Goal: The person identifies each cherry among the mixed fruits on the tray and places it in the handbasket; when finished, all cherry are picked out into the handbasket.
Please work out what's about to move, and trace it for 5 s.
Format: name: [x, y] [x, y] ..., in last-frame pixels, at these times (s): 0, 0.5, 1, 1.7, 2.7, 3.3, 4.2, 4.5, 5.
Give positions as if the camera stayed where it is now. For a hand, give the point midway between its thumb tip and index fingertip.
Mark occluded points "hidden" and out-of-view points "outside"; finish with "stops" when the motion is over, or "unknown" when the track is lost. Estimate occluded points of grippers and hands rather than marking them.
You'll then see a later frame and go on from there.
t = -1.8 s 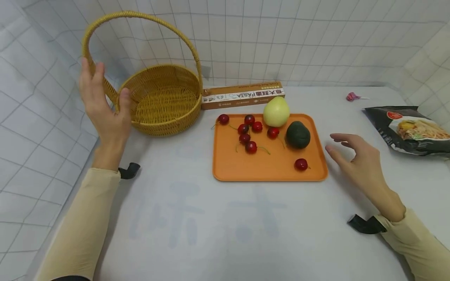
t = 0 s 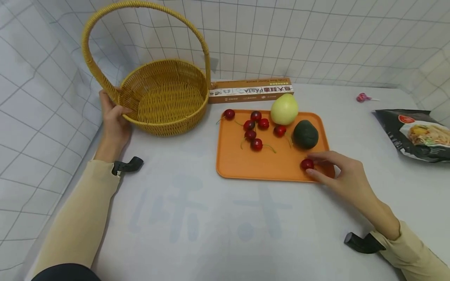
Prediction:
red cherry: [307, 165] [306, 166] [298, 163] [250, 128] [194, 106] [184, 89] stops
red cherry: [229, 114] [229, 114] [229, 114] [229, 114] [229, 114] [229, 114] [227, 115] [225, 123] [227, 128]
right hand: [302, 166] [299, 168] [291, 166] [240, 130] [191, 104] [209, 112] [218, 120] [217, 124] [216, 131]

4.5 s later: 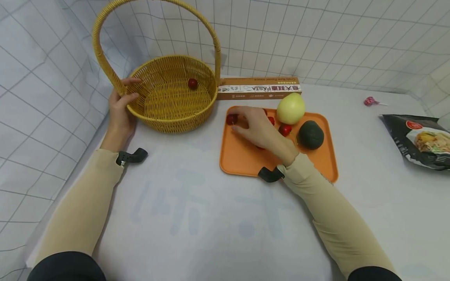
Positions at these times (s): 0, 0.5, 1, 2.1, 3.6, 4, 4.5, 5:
red cherry: [231, 119] [233, 125] [231, 117] [179, 107] stops
red cherry: hidden hidden hidden hidden [252, 127] [250, 125] [248, 124] [245, 118]
right hand: [223, 120] [222, 127] [221, 117] [192, 96] [242, 122] [239, 126] [237, 124] [234, 118]

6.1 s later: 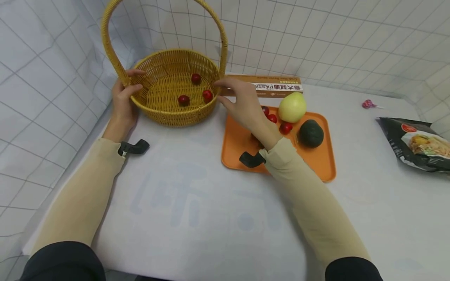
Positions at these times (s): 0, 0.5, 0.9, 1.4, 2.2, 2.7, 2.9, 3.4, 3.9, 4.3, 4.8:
red cherry: [207, 95] [195, 88] stops
red cherry: [264, 111] [264, 111] [264, 111] [258, 113] [245, 123] [244, 130] [242, 131] [234, 128] [228, 106] [199, 90] [181, 84]
right hand: [209, 91] [234, 100] [241, 104] [241, 109] [224, 121] [231, 127] [230, 128] [224, 129] [219, 107] [189, 90] [173, 77]

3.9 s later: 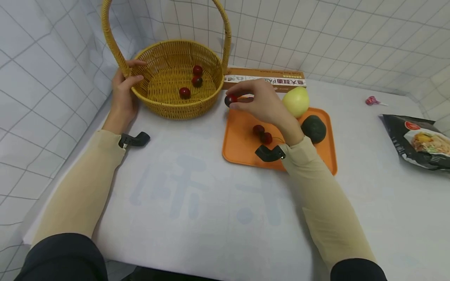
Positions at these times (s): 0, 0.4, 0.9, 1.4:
red cherry: [231, 100] [201, 83] [183, 76] [182, 65]
right hand: [221, 100] [191, 83] [175, 69] [192, 71]

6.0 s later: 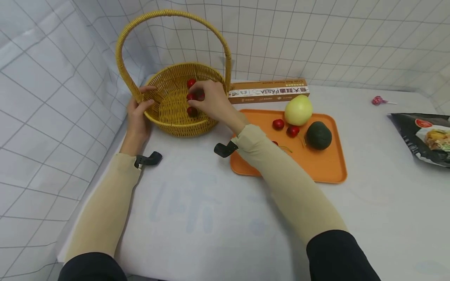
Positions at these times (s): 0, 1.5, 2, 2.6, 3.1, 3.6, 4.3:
red cherry: [191, 98] [172, 95] stops
right hand: [181, 98] [224, 124] [249, 138] [263, 149] [262, 151] [261, 150] [261, 147]

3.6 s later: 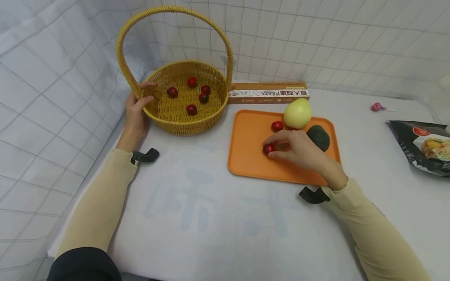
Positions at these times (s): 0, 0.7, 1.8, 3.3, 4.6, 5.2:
red cherry: [269, 149] [268, 147] [203, 103] [195, 90] stops
red cherry: [277, 126] [277, 126] [277, 126] hidden hidden [269, 137]
right hand: [260, 151] [260, 148] [193, 102] [236, 117] [266, 131] [260, 138]

